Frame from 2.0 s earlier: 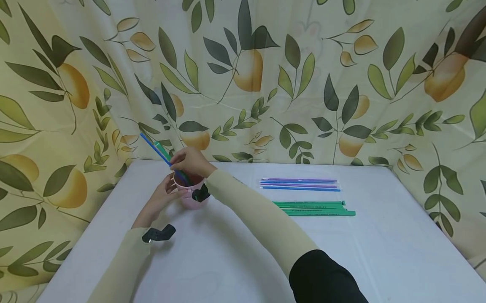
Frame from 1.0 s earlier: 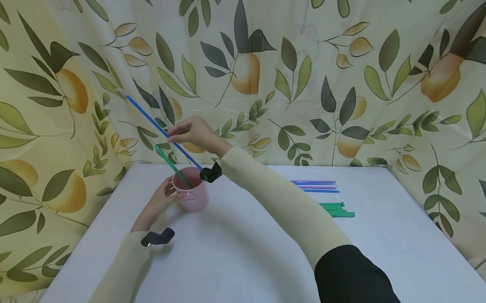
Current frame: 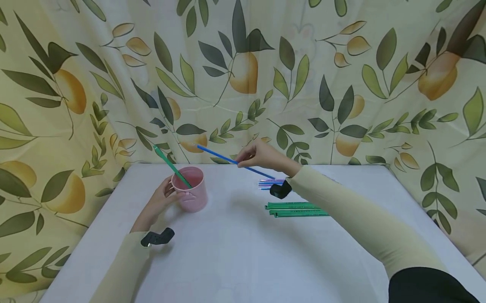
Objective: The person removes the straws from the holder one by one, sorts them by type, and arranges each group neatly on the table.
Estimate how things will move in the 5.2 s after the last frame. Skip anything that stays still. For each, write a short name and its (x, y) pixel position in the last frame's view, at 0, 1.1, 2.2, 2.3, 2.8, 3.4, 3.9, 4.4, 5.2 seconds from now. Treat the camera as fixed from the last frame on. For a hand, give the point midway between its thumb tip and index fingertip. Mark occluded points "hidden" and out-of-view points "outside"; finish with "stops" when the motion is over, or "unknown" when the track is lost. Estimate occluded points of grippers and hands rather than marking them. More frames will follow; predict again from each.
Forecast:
blue wrapped straw: (236, 162) (294, 183) (295, 176) stops
right hand: (245, 165) (302, 184) (301, 177) (300, 177) (300, 177) (297, 168) (282, 159) (255, 148) (214, 150)

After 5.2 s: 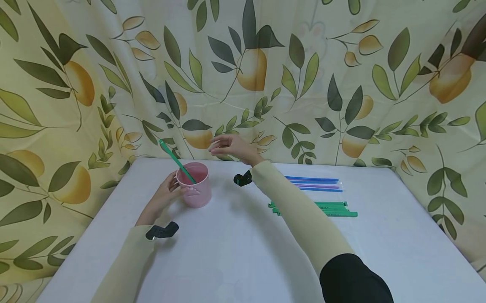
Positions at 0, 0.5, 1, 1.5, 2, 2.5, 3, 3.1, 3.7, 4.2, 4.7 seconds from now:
green wrapped straw: (178, 163) (178, 163) (178, 163) (176, 165) (172, 167) (172, 167) (175, 159) (175, 156) (184, 137) (214, 141) (253, 170)
right hand: (219, 147) (199, 155) (191, 161) (185, 163) (184, 169) (184, 170) (182, 157) (182, 153) (191, 135) (222, 140) (258, 167)

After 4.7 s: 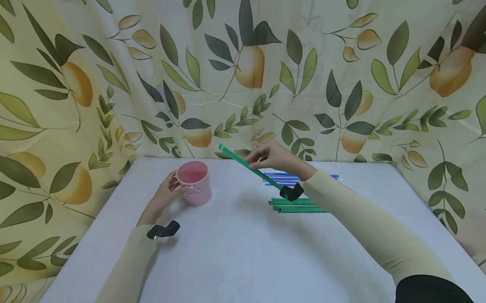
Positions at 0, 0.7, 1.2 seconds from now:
green wrapped straw: (252, 168) (296, 191) (311, 209)
right hand: (257, 165) (299, 190) (314, 208)

